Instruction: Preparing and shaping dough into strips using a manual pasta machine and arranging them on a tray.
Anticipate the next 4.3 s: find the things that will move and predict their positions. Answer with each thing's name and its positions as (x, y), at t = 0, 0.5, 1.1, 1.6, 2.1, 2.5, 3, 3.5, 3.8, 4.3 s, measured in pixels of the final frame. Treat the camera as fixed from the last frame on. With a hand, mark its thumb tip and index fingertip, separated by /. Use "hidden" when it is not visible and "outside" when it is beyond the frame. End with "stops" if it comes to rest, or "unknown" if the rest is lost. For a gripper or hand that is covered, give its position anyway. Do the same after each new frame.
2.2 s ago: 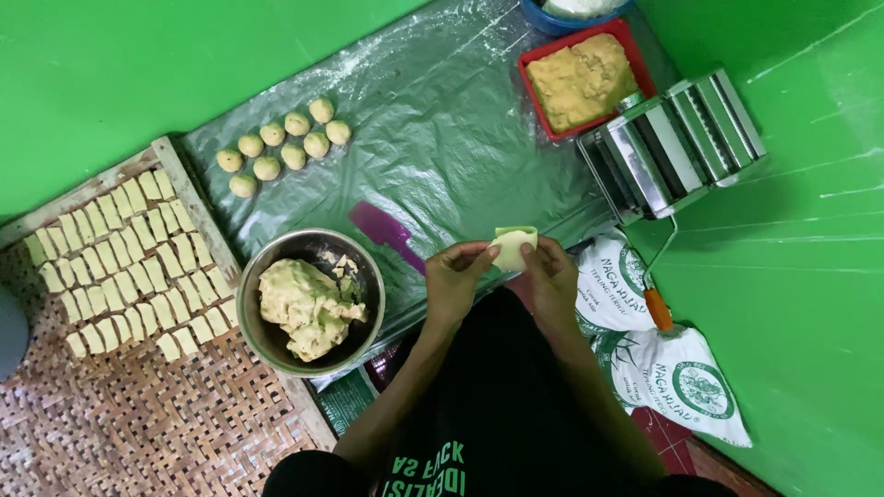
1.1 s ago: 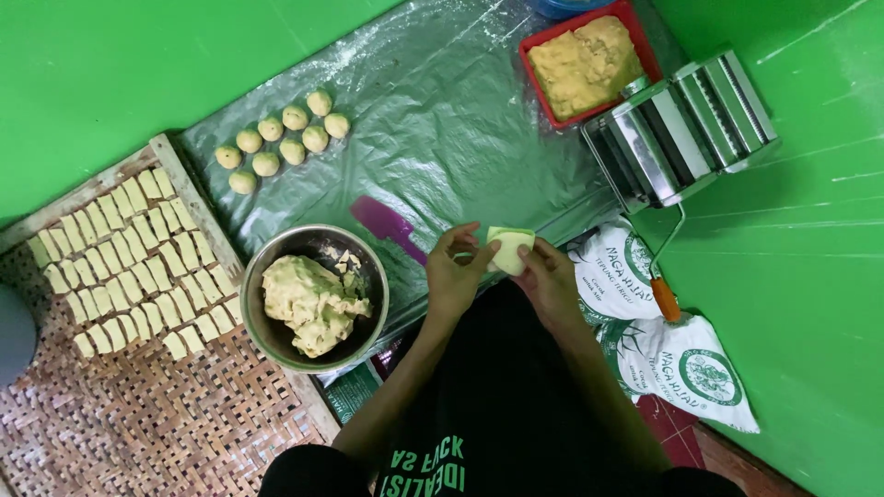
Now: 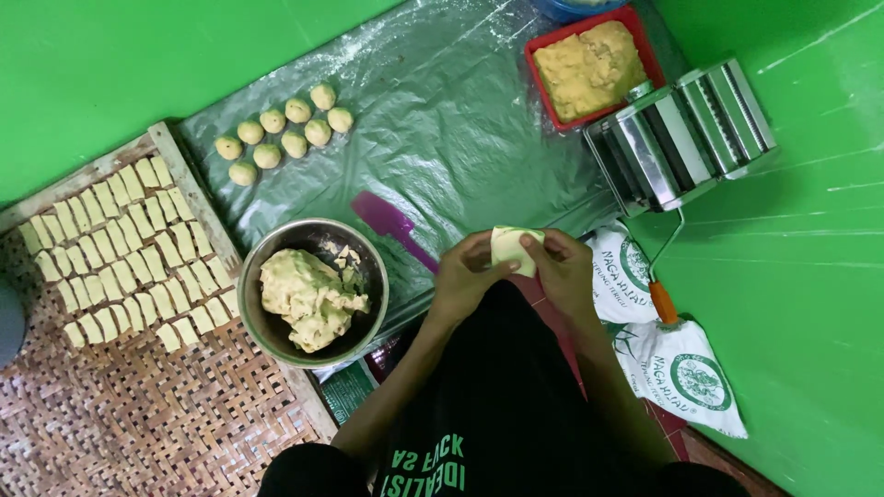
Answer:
pale flattened dough piece: (515, 250) (550, 258) (649, 296) (687, 311) (689, 311) (709, 260) (685, 213) (656, 207) (657, 240) (667, 240)
left hand: (523, 269)/(504, 235) (553, 274)/(540, 255) (640, 311)/(634, 286) (677, 306)/(667, 295) (689, 308)/(682, 298) (710, 269)/(697, 261) (682, 221)/(680, 216) (641, 198)/(646, 200) (647, 229)/(652, 230) (655, 257)/(646, 245)
right hand: (524, 240)/(524, 243) (554, 254)/(556, 256) (667, 292)/(660, 295) (693, 321)/(695, 325) (703, 319)/(698, 327) (708, 266)/(709, 274) (693, 235)/(709, 208) (664, 238)/(682, 201) (677, 217)/(662, 207) (686, 218)/(667, 203)

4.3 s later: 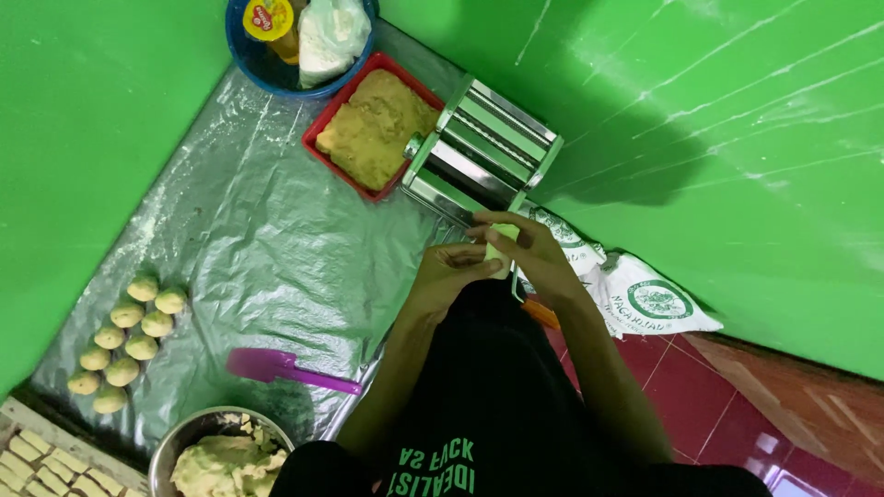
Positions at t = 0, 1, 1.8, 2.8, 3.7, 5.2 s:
pale flattened dough piece: (499, 248) (483, 249) (480, 239) (403, 254) (411, 280) (340, 318)
left hand: (501, 266)/(495, 254) (492, 267)/(485, 257) (468, 247)/(467, 219) (393, 258)/(393, 250) (407, 285)/(400, 278) (331, 328)/(327, 312)
right hand: (489, 232)/(476, 219) (490, 248)/(481, 232) (506, 234)/(494, 219) (402, 260)/(401, 245) (414, 281)/(407, 272) (342, 315)/(331, 307)

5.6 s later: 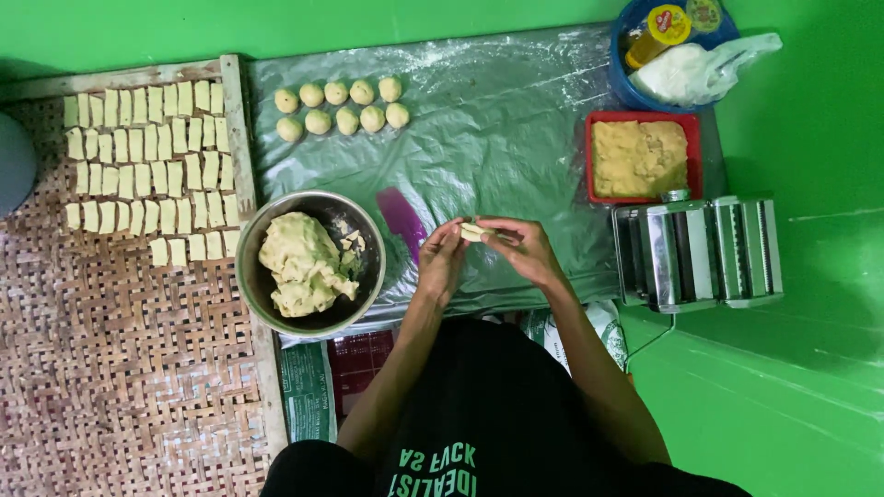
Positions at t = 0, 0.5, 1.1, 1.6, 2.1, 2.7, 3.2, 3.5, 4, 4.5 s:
pale flattened dough piece: (472, 232) (482, 232) (498, 244) (521, 241) (538, 258) (656, 286) (680, 234) (667, 226) (665, 230) (659, 230)
pasta machine crank with orange grip: (630, 356) (630, 356) (630, 356) (630, 356) (630, 356) (630, 356) (630, 356) (630, 356) (639, 361) (734, 362)
left hand: (458, 229)/(460, 220) (472, 231)/(470, 217) (490, 240)/(486, 225) (521, 247)/(515, 234) (541, 270)/(535, 252) (651, 300)/(646, 281) (669, 242)/(680, 222) (675, 253)/(678, 223) (671, 255)/(676, 226) (664, 255)/(670, 225)
right hand: (483, 240)/(479, 224) (489, 238)/(487, 221) (505, 249)/(502, 236) (528, 240)/(526, 233) (542, 261)/(544, 261) (676, 288)/(675, 310) (672, 233)/(688, 245) (690, 264)/(703, 268) (587, 352)/(584, 349) (677, 348)/(687, 337)

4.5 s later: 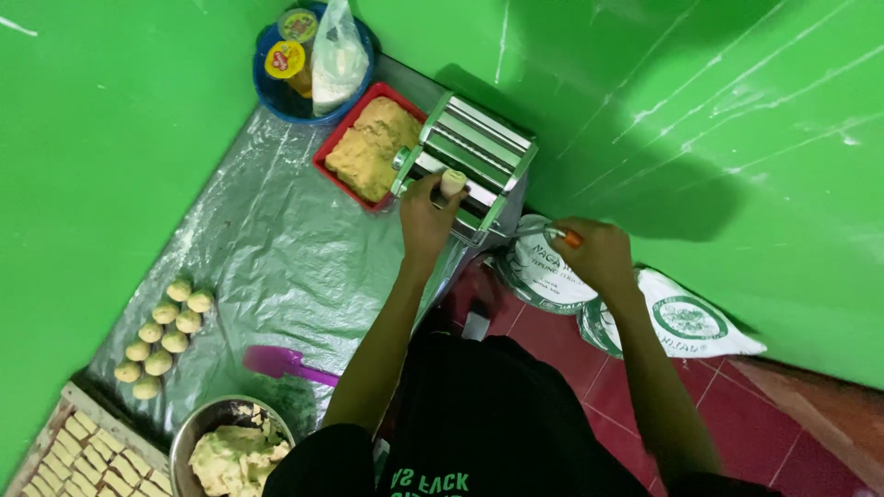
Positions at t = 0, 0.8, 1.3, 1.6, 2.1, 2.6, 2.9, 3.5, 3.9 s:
pasta machine crank with orange grip: (562, 233) (544, 226) (519, 282) (515, 306) (556, 259) (579, 205) (558, 207) (520, 270) (519, 286)
left hand: (469, 199)/(445, 178) (430, 175)/(437, 196) (430, 154)/(440, 188) (426, 165)/(438, 192) (437, 162)/(444, 184) (439, 157)/(441, 187) (440, 164)/(444, 184) (441, 166)/(444, 189) (440, 168)/(443, 201)
right hand: (554, 242)/(555, 225) (544, 229)/(553, 230) (515, 292)/(524, 305) (507, 319)/(528, 328) (548, 278)/(559, 281) (577, 219)/(589, 219) (565, 217)/(568, 218) (516, 285)/(525, 297) (516, 301)/(535, 323)

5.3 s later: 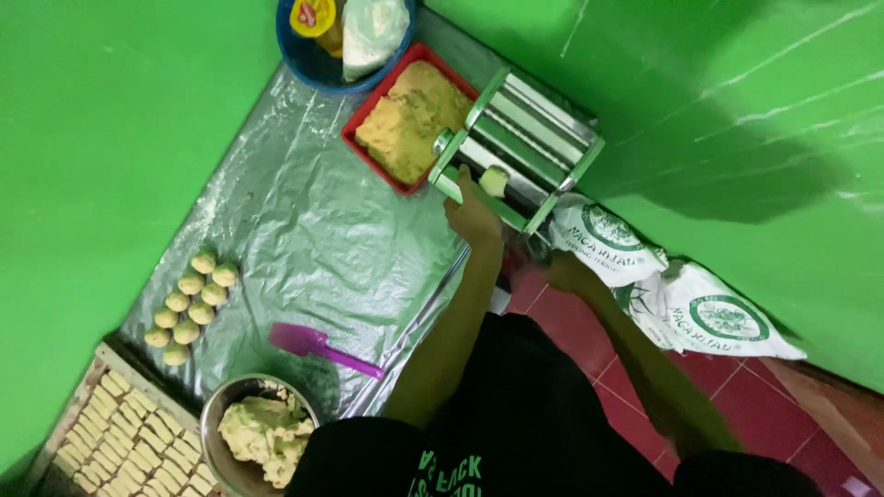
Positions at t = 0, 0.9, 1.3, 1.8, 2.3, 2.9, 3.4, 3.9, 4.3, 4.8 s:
pale flattened dough piece: (493, 181) (493, 181) (444, 220) (437, 224) stops
pasta machine crank with orange grip: (543, 262) (567, 262) (600, 221) (599, 203) (586, 201) (588, 200) (546, 257) (554, 287) (618, 213) (605, 192)
left hand: (463, 163)/(464, 187) (464, 207)/(447, 195) (421, 240)/(416, 225) (417, 247)/(415, 243) (460, 161)/(463, 180) (455, 145)/(449, 156) (457, 151)/(443, 157) (454, 152)/(447, 159) stops
right hand: (546, 272)/(553, 276) (568, 273)/(587, 290) (610, 224)/(626, 241) (599, 212)/(611, 217) (581, 201)/(598, 208) (596, 202)/(602, 205) (544, 257)/(552, 271) (549, 296)/(566, 308) (614, 220)/(632, 227) (606, 197)/(610, 193)

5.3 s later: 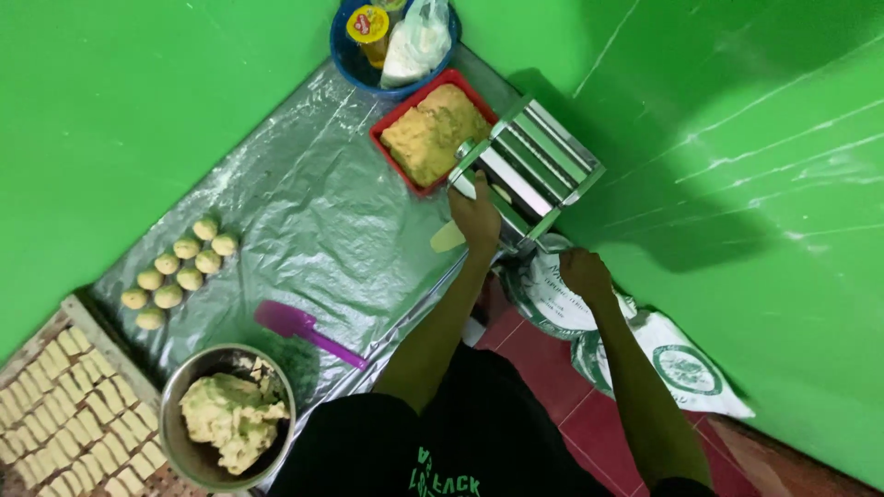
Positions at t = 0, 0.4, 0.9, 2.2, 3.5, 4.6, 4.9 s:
pale flattened dough piece: (449, 236) (444, 244) (474, 228) (413, 269) (328, 234) (302, 196) (286, 191)
pasta machine crank with orange grip: (558, 253) (543, 283) (549, 311) (585, 296) (585, 296) hidden hidden
left hand: (480, 171)/(463, 179) (474, 213)/(475, 200) (467, 233)/(453, 218) (391, 269)/(392, 254) (289, 270)/(276, 269) (241, 239)/(232, 226) (240, 247)/(234, 232)
right hand: (563, 255)/(567, 267) (541, 287)/(546, 297) (556, 321)/(554, 323) (564, 340)/(572, 353) (364, 182)/(366, 190) (352, 149)/(349, 146) (333, 141)/(327, 133)

